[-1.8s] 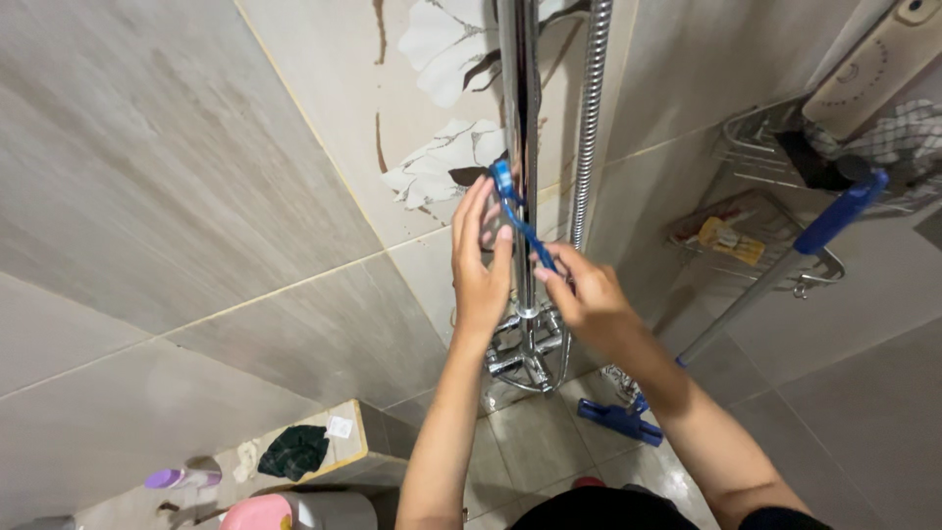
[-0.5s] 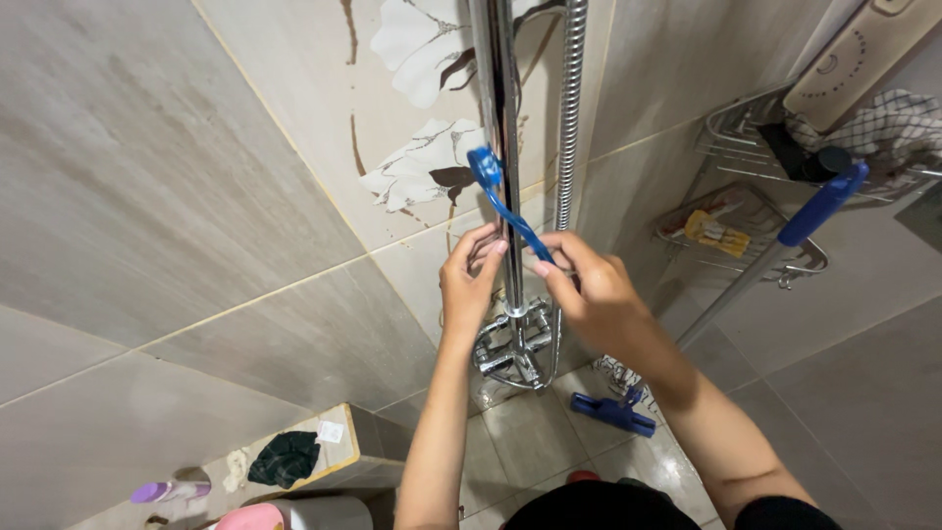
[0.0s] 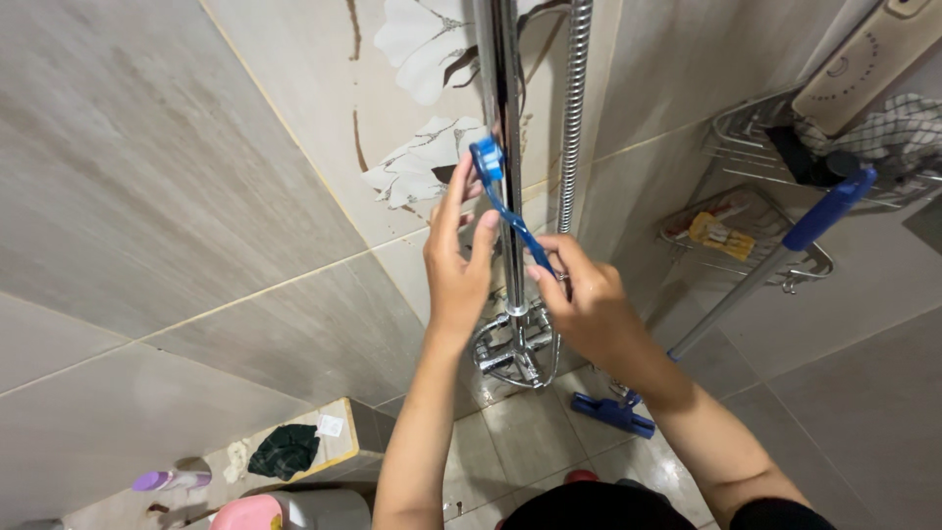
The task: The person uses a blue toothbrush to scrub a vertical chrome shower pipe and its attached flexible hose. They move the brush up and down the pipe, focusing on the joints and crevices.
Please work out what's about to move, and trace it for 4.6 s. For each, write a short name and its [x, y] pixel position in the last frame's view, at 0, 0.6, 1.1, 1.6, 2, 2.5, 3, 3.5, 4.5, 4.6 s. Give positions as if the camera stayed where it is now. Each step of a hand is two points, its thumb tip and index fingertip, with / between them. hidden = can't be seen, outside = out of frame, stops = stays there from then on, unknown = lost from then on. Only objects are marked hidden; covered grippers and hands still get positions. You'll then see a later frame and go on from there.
blue toothbrush: [520, 228] [515, 218] [509, 208] [512, 172] [518, 181] [518, 177] [513, 169] [512, 143] [519, 131] [519, 121]
left hand: [495, 215]/[463, 157] [503, 207]/[462, 142] [499, 200]/[461, 142] [507, 176]/[463, 107] [520, 199]/[468, 125] [521, 196]/[465, 125] [519, 186]/[464, 118] [490, 179]/[476, 146] [464, 150]/[411, 83] [472, 130]/[417, 55]
right hand: [532, 265]/[537, 245] [523, 258]/[524, 232] [516, 243]/[516, 218] [517, 208]/[517, 182] [532, 229]/[528, 201] [536, 224]/[524, 200] [531, 210]/[519, 190] [533, 181]/[523, 166] [535, 167]/[521, 151] [537, 163]/[525, 146]

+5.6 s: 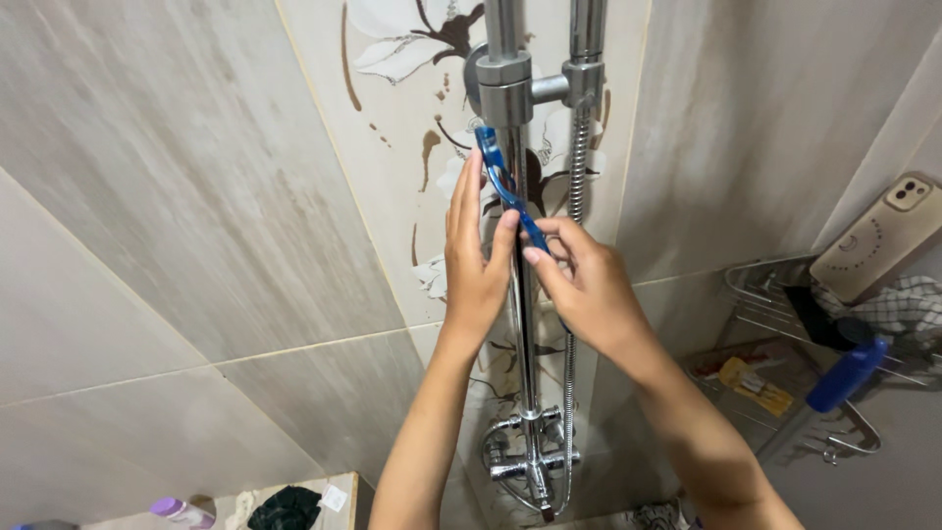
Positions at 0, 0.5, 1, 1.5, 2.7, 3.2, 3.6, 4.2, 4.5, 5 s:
blue toothbrush: [525, 221] [532, 194] [541, 176] [537, 244] [536, 462] [535, 461] [527, 463] [529, 461] [537, 448] [553, 445]
left hand: [512, 211]/[475, 155] [520, 201]/[472, 140] [514, 199]/[472, 136] [489, 253]/[469, 211] [501, 443]/[500, 412] [510, 446]/[505, 422] [503, 443]/[500, 420] [500, 444]/[497, 419] [498, 442]/[498, 419] [513, 439]/[507, 414]
right hand: [530, 252]/[530, 233] [542, 226]/[540, 208] [568, 209]/[563, 196] [558, 276]/[558, 277] [557, 492]/[560, 496] [554, 489]/[552, 486] [541, 493]/[539, 492] [546, 491]/[544, 483] [562, 467]/[559, 459] [583, 455]/[580, 448]

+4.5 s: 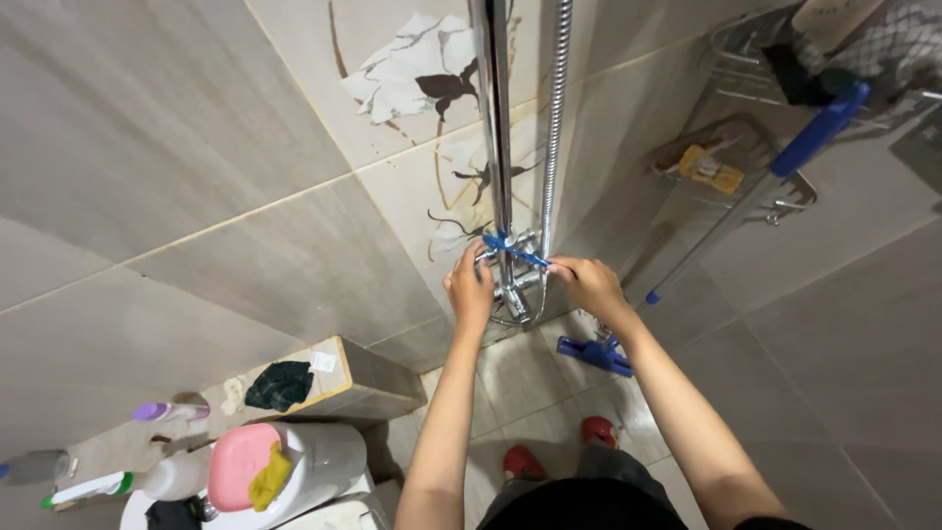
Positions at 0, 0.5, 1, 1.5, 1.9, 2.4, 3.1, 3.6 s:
blue toothbrush: [524, 256] [538, 251] [561, 242] [532, 286] [528, 291] [536, 252] [547, 246] [537, 267]
left hand: [483, 261]/[478, 239] [499, 255]/[488, 233] [507, 256]/[499, 234] [509, 248]/[498, 231] [506, 250]/[493, 226] [511, 248]/[492, 228] [512, 248]/[481, 228] [513, 247]/[493, 240]
right hand: [552, 267]/[547, 262] [569, 252]/[564, 247] [590, 252]/[581, 262] [535, 295]/[533, 302] [529, 304]/[525, 309] [554, 268]/[550, 284] [567, 253]/[566, 270] [548, 293]/[545, 287]

